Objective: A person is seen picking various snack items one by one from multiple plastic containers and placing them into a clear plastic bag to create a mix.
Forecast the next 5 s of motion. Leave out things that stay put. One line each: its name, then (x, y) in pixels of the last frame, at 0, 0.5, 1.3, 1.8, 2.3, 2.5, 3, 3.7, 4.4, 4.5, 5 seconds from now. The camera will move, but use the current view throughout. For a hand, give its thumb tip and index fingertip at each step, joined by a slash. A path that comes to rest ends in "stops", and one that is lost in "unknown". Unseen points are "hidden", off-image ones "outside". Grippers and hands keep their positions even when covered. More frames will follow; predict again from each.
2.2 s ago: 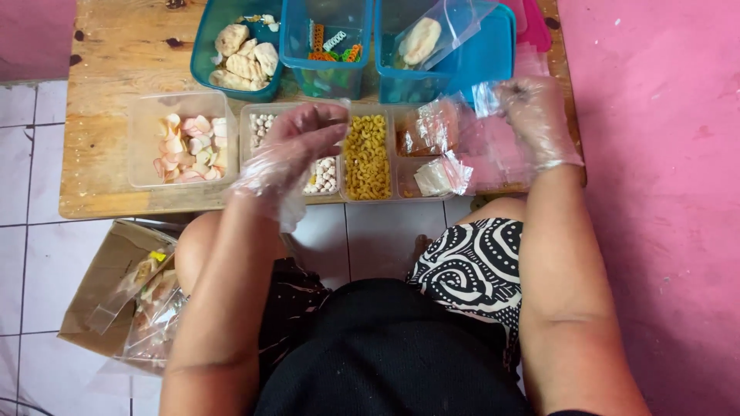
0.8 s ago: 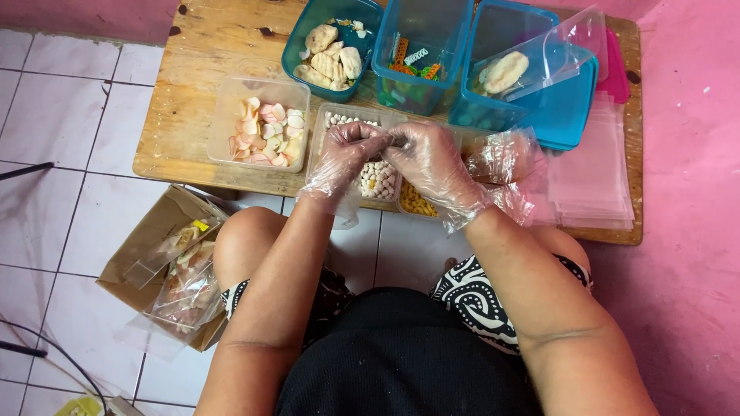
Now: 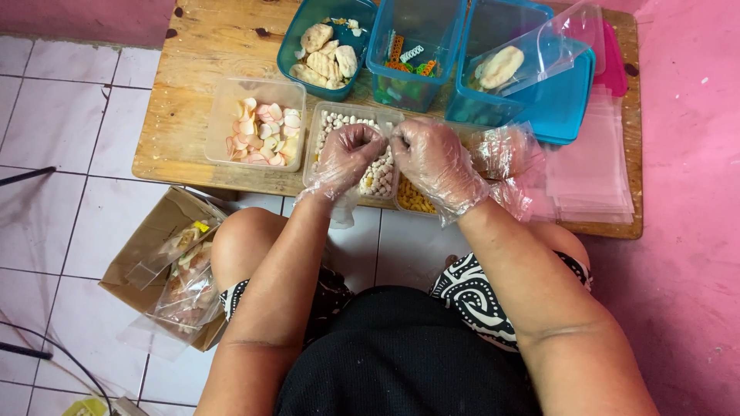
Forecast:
small clear plastic bag: (387, 131) (380, 145) (382, 155) (382, 157) (370, 140) (342, 127) (348, 140) (358, 139) (354, 134) stops
left hand: (386, 145)/(382, 149) (371, 140)/(375, 151) (390, 172)/(381, 149) (389, 166)/(385, 153) (380, 146)/(375, 153) (360, 128)/(352, 135) (353, 145)/(340, 145) (365, 153)/(351, 152) (360, 148)/(353, 146) stops
right hand: (393, 140)/(400, 145) (388, 151)/(389, 150) (382, 163)/(383, 160) (382, 158)/(388, 164) (380, 129)/(378, 136) (383, 121)/(383, 116) (366, 150)/(360, 152) (366, 130)/(362, 122) (363, 140)/(352, 132) (364, 138)/(354, 129) (361, 133)/(360, 127)

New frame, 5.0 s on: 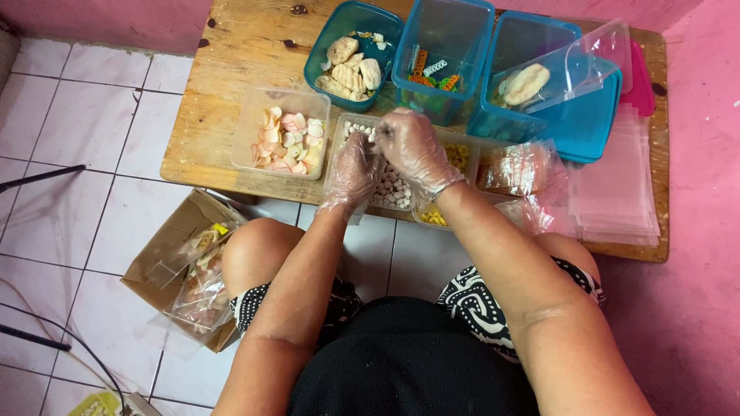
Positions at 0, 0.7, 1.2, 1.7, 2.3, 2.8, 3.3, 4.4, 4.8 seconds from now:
left hand: (380, 152)/(372, 147) (376, 149)/(368, 136) (388, 154)/(378, 141) (370, 141)/(363, 130) (381, 141)/(377, 138) (389, 142)/(384, 146) (368, 132)/(360, 129) (394, 150)/(378, 149) (393, 148)/(384, 142)
right hand: (381, 139)/(380, 134) (396, 148)/(384, 145) (387, 137)/(372, 127) (392, 158)/(387, 153) (386, 133)/(387, 122) (382, 139)/(379, 139) (395, 158)/(392, 156) (381, 140)/(374, 131) (386, 136)/(378, 134)

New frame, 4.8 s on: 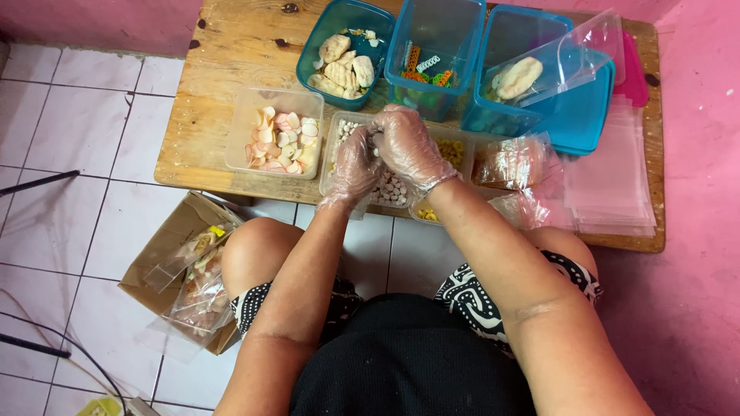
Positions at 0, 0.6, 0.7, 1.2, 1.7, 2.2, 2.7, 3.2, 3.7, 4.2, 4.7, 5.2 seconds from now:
small clear plastic bag: (375, 143) (366, 141) (370, 138) (373, 132) (380, 116) (380, 119) (364, 135) (368, 136) stops
bunch of small white round snacks: hidden hidden hidden (372, 136) (379, 121) (377, 122) (368, 136) hidden hidden hidden hidden (370, 139)
left hand: (387, 148)/(377, 142) (373, 146)/(370, 135) (372, 148)/(369, 133) (385, 142)/(373, 126) (372, 140)/(372, 130) (375, 144)/(351, 114) (375, 144)/(354, 126) (373, 138)/(356, 127) (381, 152)/(370, 135) (382, 145)/(374, 139) (381, 151)/(375, 137) (385, 152)/(381, 136)
right hand: (379, 136)/(371, 133) (367, 147)/(368, 142) (372, 143)/(368, 136) (381, 129)/(380, 124) (396, 111)/(393, 104) (395, 118)/(396, 120) (378, 148)/(380, 147) (377, 157)/(373, 156) (372, 134)/(368, 121) (373, 138)/(373, 133) (376, 147)/(376, 137) (383, 134)/(384, 126)

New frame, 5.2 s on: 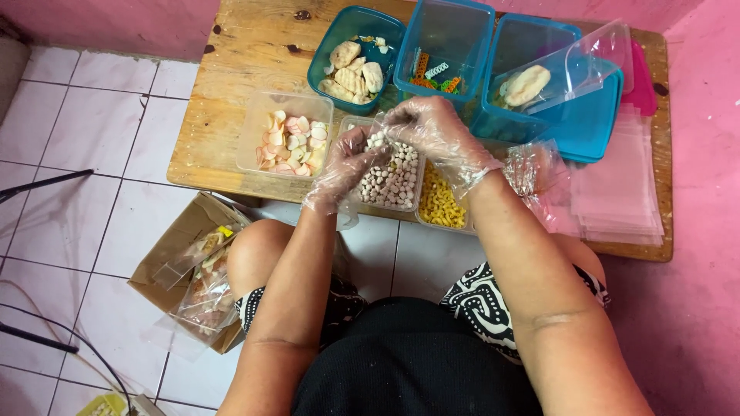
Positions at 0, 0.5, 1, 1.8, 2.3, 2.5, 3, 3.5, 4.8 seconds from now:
small clear plastic bag: (377, 138) (376, 141) (383, 144) (386, 144) (391, 151) (390, 154) (392, 155) (415, 157) (445, 162)
bunch of small white round snacks: (376, 141) (375, 143) (382, 151) (385, 156) (389, 163) (389, 164) (390, 163) (413, 165) (442, 171)
left hand: (390, 154)/(386, 138) (401, 154)/(395, 142) (402, 156)/(397, 144) (387, 141)/(382, 138) (385, 140)/(381, 141) (392, 145)/(386, 144) (394, 146)/(388, 145) (414, 151)/(406, 148) (430, 146)/(425, 136)
right hand: (389, 136)/(389, 128) (382, 142)/(384, 141) (387, 144)/(389, 140) (397, 137)/(399, 137) (398, 144)/(401, 144) (396, 146)/(399, 146) (400, 146)/(405, 146) (425, 150)/(424, 149) (448, 151)/(447, 148)

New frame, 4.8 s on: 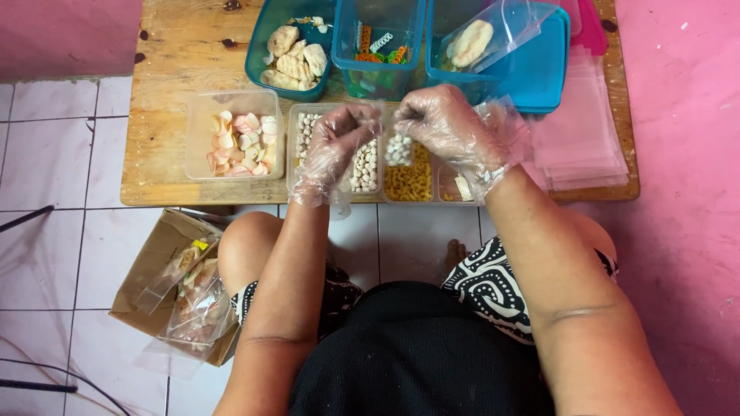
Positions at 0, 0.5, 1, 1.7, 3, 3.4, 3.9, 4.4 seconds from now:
small clear plastic bag: (399, 140) (417, 129) (416, 124) (416, 124) (416, 124) (416, 124) hidden hidden
small clear plastic bag: hidden hidden hidden hidden (538, 120) (546, 76) (403, 129) (383, 132)
bunch of small white round snacks: (398, 149) (417, 133) (414, 129) (414, 129) (414, 129) (414, 129) hidden hidden
left hand: (383, 125)/(376, 116) (327, 106)/(326, 97) (304, 100)/(302, 94) (305, 99)/(302, 102) (314, 104)/(309, 109) (317, 111)/(316, 108) (374, 133)/(372, 124) (362, 132)/(357, 137)
right hand: (403, 128)/(400, 124) (433, 102)/(430, 117) (527, 121)/(528, 113) (532, 136)/(535, 132) (549, 120)/(552, 100) (575, 82)/(580, 62) (427, 120)/(428, 95) (390, 118)/(388, 96)

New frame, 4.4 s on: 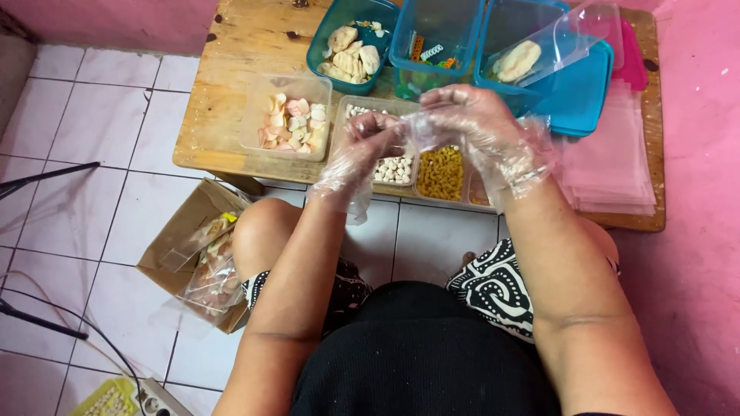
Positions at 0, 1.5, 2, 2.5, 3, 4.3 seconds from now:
small clear plastic bag: (423, 131) (414, 108) (406, 107) (408, 96) (403, 109) (401, 143)
left hand: (404, 128)/(399, 132) (416, 105)/(414, 110) (400, 110)/(398, 110) (405, 110)/(399, 112) (393, 126)/(397, 128) (420, 160)/(413, 127)
right hand: (432, 119)/(433, 99) (418, 130)/(417, 109) (415, 119)/(407, 112) (413, 122)/(417, 122) (414, 112)/(418, 118) (410, 146)/(408, 149)

